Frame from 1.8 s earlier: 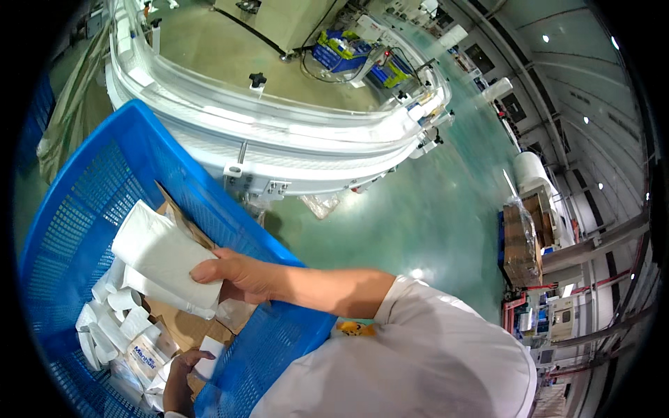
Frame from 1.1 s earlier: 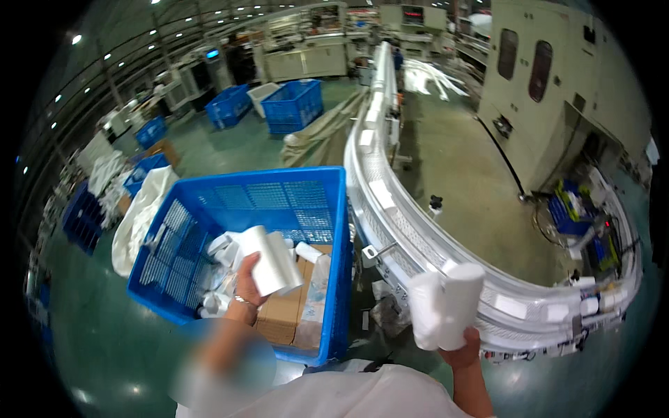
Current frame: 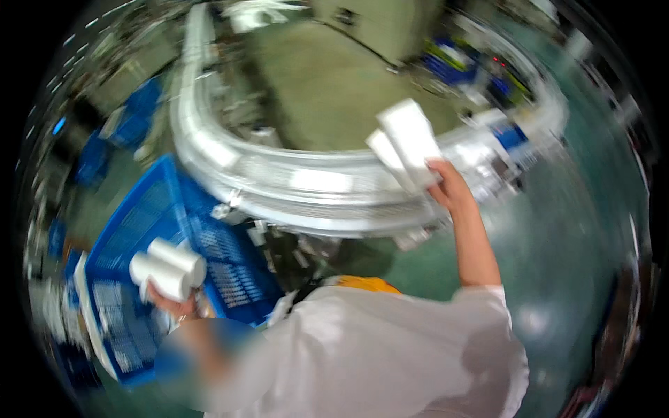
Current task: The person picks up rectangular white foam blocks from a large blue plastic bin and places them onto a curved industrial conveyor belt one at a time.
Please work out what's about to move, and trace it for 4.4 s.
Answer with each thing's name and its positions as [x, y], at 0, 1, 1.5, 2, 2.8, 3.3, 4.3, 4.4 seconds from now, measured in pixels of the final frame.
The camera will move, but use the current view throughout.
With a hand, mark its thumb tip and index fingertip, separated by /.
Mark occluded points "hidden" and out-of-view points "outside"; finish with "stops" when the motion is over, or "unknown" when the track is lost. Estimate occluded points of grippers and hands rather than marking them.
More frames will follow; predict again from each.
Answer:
pair of white rolls: [406, 144] [432, 160] hidden hidden hidden hidden hidden hidden
pair of white rolls: [167, 269] [160, 261] [281, 196] [377, 156] hidden hidden hidden hidden
printed plastic bag: [169, 303] [169, 303] [169, 303] [169, 303] [169, 303] [198, 301] [227, 246] [227, 246]
left hand: [145, 282]/[158, 260] [138, 278]/[149, 252] [268, 197]/[284, 177] [329, 208]/[319, 189] [148, 304]/[145, 301] [189, 314]/[187, 315] [177, 328]/[176, 333] [178, 329]/[176, 330]
right hand: [433, 164]/[424, 159] [444, 158]/[448, 157] [314, 231]/[314, 182] [396, 161]/[393, 152] [288, 185]/[290, 172] [204, 288]/[202, 277] [202, 292]/[201, 276] [201, 295]/[198, 278]

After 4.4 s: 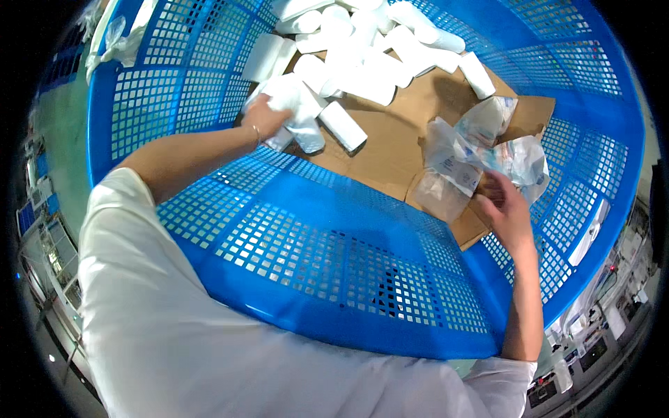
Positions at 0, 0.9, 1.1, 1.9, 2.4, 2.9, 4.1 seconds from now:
crumpled white roll: [278, 96] [435, 198] stops
pair of white rolls: [342, 125] [334, 134] [334, 139] [375, 117] [332, 139] [331, 148] [581, 363]
pair of white rolls: hidden [290, 118] [287, 129] [295, 124] [287, 127] [288, 138] [523, 38]
left hand: [294, 115]/[277, 104] [285, 115]/[303, 88] [288, 127]/[298, 100] [309, 101]/[309, 95] [278, 125]/[290, 99] [277, 148]/[280, 136] [394, 26]/[449, 19]
right hand: [476, 203]/[488, 171] [339, 151]/[354, 123] [338, 153]/[356, 138] [382, 159]/[407, 128] [343, 169]/[352, 146] [339, 182]/[340, 162] [564, 367]/[577, 341]

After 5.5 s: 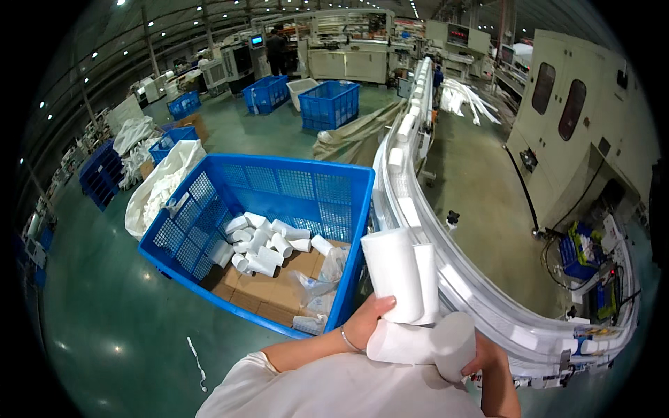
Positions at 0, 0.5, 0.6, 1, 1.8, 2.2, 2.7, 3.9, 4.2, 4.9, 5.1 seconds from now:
pair of white rolls: [423, 344] [473, 315] [484, 313] [523, 330] [532, 331] [537, 331] [545, 326] hidden hidden hidden hidden
pair of white rolls: [400, 276] [323, 217] [299, 222] [307, 230] [313, 233] [316, 234] [316, 233] [460, 282] [481, 301] [507, 307] [516, 320]
left hand: [394, 299]/[416, 290] [315, 234]/[323, 224] [287, 235]/[296, 222] [298, 236]/[301, 226] [301, 243]/[306, 228] [305, 243]/[307, 228] [302, 242]/[306, 228] [439, 305]/[448, 287] [473, 320]/[477, 304] [461, 329]/[458, 308] [386, 316]/[388, 303]
right hand: [460, 377]/[439, 341] [499, 356]/[486, 328] [496, 350]/[486, 319] [527, 356]/[520, 339] [535, 353]/[533, 340] [540, 352]/[537, 340] [550, 346]/[549, 333] [508, 304]/[506, 285] [527, 301]/[533, 293] [518, 307]/[521, 299] [524, 311]/[533, 307]

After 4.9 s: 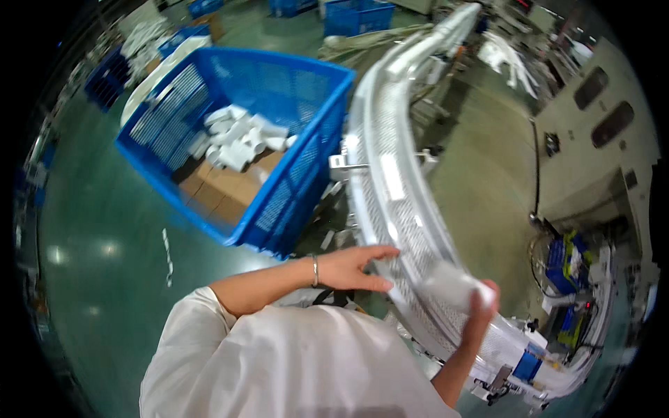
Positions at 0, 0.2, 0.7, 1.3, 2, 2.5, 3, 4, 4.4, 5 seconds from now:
pair of white rolls: [458, 286] [468, 304] hidden hidden hidden hidden hidden hidden hidden hidden
pair of white rolls: [199, 145] [199, 145] [199, 145] [205, 142] [215, 152] [218, 154] [222, 155] [135, 194] [216, 177] [268, 117]
pair of white rolls: hidden hidden [218, 151] [218, 151] [212, 174] [231, 168] [218, 175] [197, 301] [220, 354] [391, 231]
left hand: [385, 286]/[396, 259] [294, 234]/[306, 220] [162, 130]/[166, 126] [198, 143]/[195, 142] [216, 154]/[209, 156] [219, 151]/[214, 154] [224, 150]/[221, 155] [141, 157]/[145, 128] [180, 196]/[214, 180] [242, 127]/[269, 126]
right hand: [472, 293]/[479, 285] [480, 300]/[492, 300] [266, 201]/[271, 188] [235, 151]/[242, 149] [214, 186]/[222, 179] [236, 182]/[242, 173] [216, 190]/[222, 183] [199, 311]/[207, 315] [208, 370]/[233, 360] [386, 261]/[401, 239]

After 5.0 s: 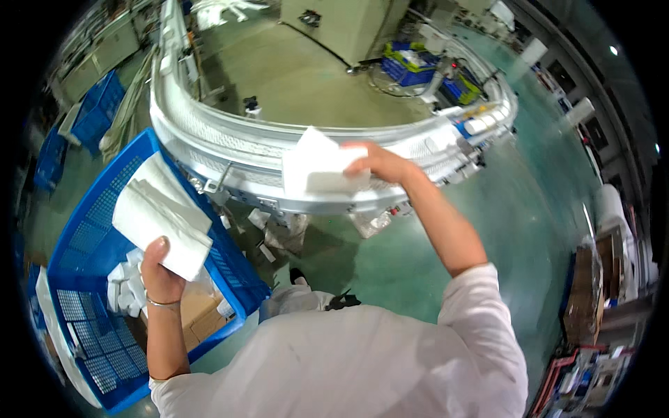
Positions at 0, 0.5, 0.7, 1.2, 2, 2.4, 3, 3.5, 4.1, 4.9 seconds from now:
pair of white rolls: [162, 214] [161, 232] [175, 259] [252, 181] [263, 205] [264, 194] [250, 194] [251, 198] [243, 205] [234, 202]
pair of white rolls: [324, 164] [300, 137] [349, 147] [364, 183] [364, 173] [370, 176] [379, 178] [370, 187] [381, 169] [411, 148]
left hand: [159, 244]/[169, 220] [156, 263]/[158, 237] [157, 288]/[174, 253] [242, 210]/[246, 172] [238, 222]/[258, 190] [229, 200]/[258, 172] [220, 194]/[238, 168] [226, 209]/[238, 184] [211, 219]/[225, 195] [203, 206]/[220, 182]
right hand: [344, 181]/[331, 165] [321, 131]/[308, 136] [368, 139]/[356, 136] [396, 182]/[366, 186] [404, 178]/[365, 178] [405, 181]/[374, 181] [405, 184]/[380, 182] [400, 191]/[373, 188] [411, 175]/[383, 178] [446, 163]/[419, 156]

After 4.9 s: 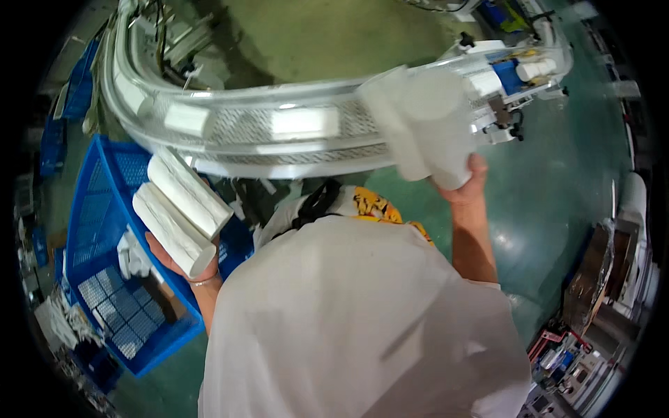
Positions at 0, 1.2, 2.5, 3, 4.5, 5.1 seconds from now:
pair of white rolls: [181, 212] [172, 226] [264, 160] [264, 173] hidden hidden
pair of white rolls: [420, 122] [413, 103] hidden hidden hidden hidden
left hand: [149, 235]/[165, 191] [148, 258]/[155, 223] [229, 182]/[252, 149] [243, 160]/[256, 144] [125, 303]/[121, 299] [159, 250]/[159, 260]
right hand: [469, 159]/[435, 128] [453, 125]/[423, 99] [296, 155]/[291, 129] [345, 119]/[338, 84] [177, 226]/[161, 193] [156, 251]/[140, 241]

